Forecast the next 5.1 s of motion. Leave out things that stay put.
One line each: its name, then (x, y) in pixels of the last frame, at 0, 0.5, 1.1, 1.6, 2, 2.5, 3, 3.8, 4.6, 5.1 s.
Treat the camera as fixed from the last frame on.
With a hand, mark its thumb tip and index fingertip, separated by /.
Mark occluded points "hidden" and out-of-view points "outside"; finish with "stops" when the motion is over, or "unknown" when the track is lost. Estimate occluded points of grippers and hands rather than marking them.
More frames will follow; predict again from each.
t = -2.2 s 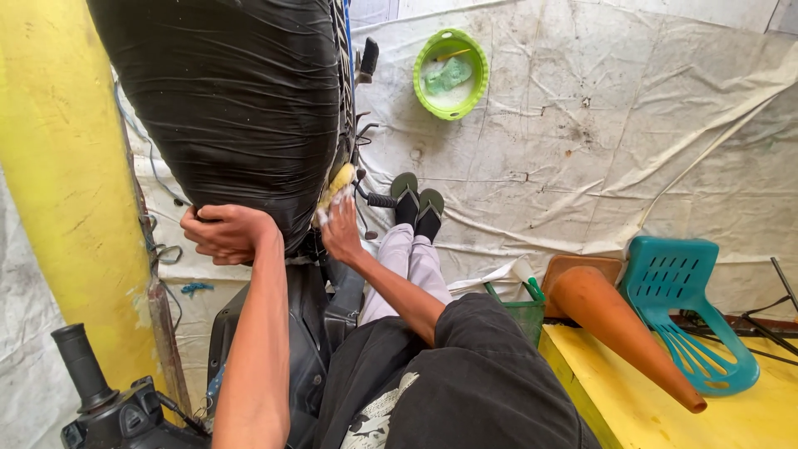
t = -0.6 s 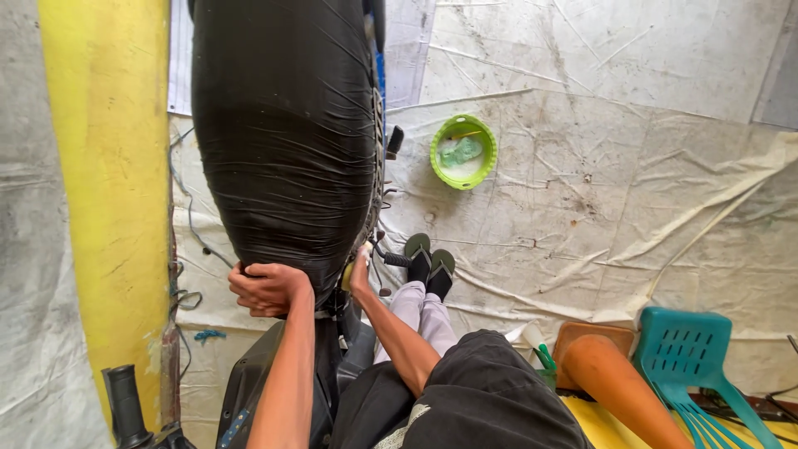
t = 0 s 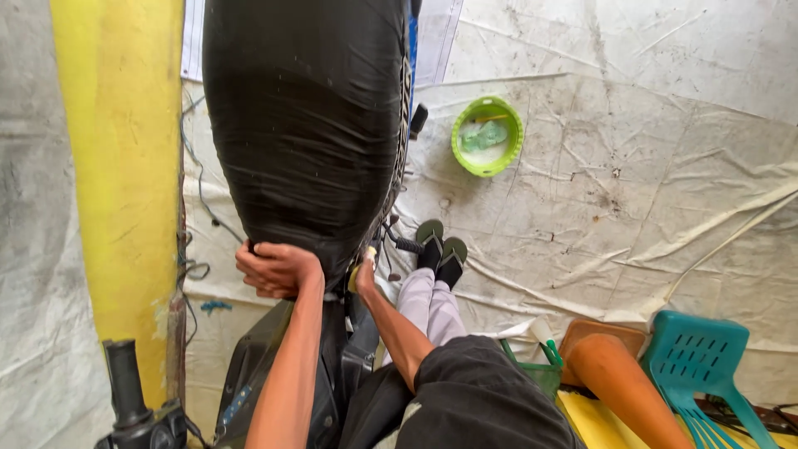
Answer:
soapy yellow sponge: (357, 271) (350, 276) (352, 277) (355, 270) (348, 284) (364, 261) (363, 267) (353, 266) (374, 241) (387, 200)
right hand: (361, 257)/(350, 256) (334, 291)/(359, 276) (335, 290)/(368, 272) (335, 290)/(370, 268) (326, 296)/(366, 280) (349, 277)/(373, 258) (353, 273)/(368, 259) (349, 261)/(312, 272) (381, 239)/(361, 243) (397, 197)/(386, 210)

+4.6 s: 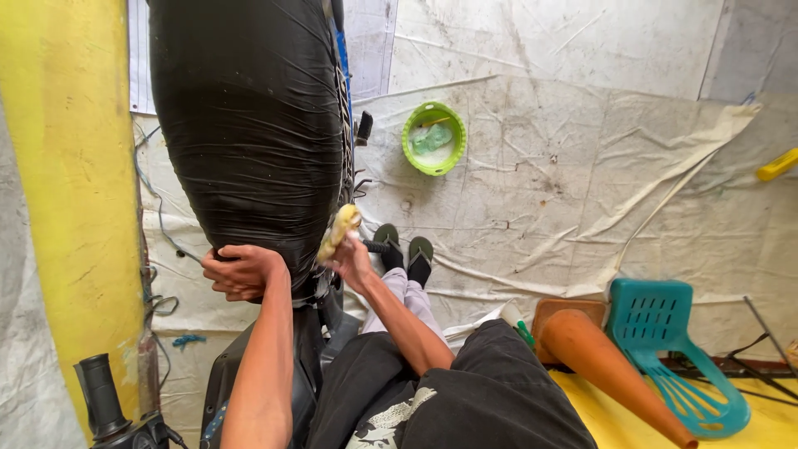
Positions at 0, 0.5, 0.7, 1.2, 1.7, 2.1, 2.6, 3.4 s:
soapy yellow sponge: (339, 232) (349, 193) (353, 177) (355, 162) (353, 168) (354, 160) (357, 139) (356, 115)
left hand: (221, 250)/(219, 253) (226, 250)/(220, 255) (225, 247)/(220, 254) (226, 253)/(222, 259) (219, 173)/(206, 206) (214, 176)/(196, 209) stops
right hand: (345, 229)/(328, 236) (358, 190)/(348, 204) (358, 176)/(350, 191) (361, 164)/(358, 171) (355, 177)/(362, 156) (353, 172)/(360, 146) (350, 161)/(358, 139) (347, 135)/(352, 118)

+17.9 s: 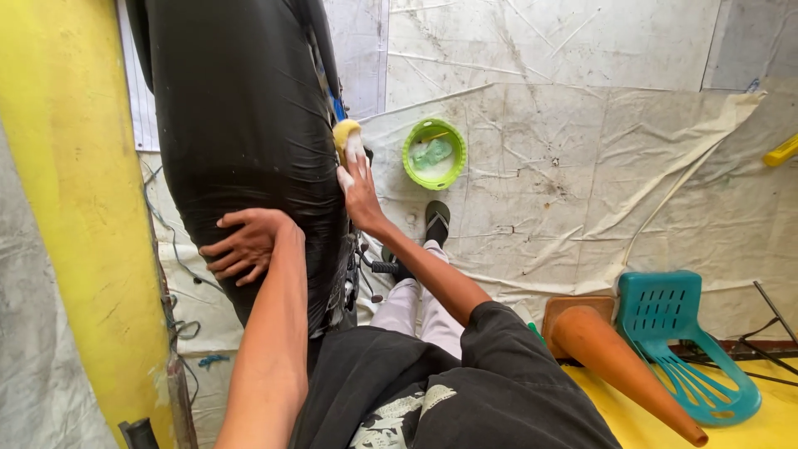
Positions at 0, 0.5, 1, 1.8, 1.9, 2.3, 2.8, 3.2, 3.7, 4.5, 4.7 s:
soapy yellow sponge: hidden hidden (347, 157) (347, 145) (349, 162) (338, 92) (348, 169) (338, 108) (345, 164) (349, 178) (342, 130)

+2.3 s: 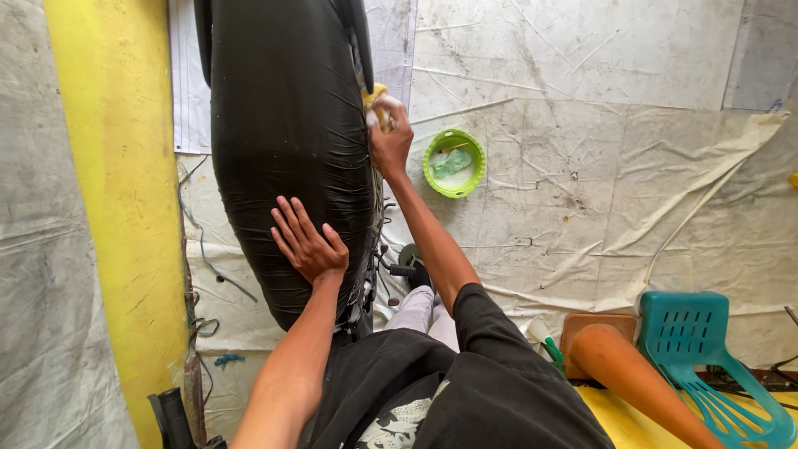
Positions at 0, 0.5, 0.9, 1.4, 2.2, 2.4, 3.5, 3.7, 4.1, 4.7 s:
soapy yellow sponge: (374, 102) (380, 175) (373, 117) (377, 169) (380, 182) (376, 138) (382, 184) (374, 125) (379, 158) (376, 118)
right hand: (374, 122)/(375, 106) (377, 189)/(376, 177) (370, 143)/(369, 127) (378, 197)/(368, 172) (381, 213)/(374, 186) (379, 176)/(369, 145) (372, 213)/(375, 184) (369, 161)/(374, 131) (376, 198)/(378, 166) (369, 156)/(373, 125)

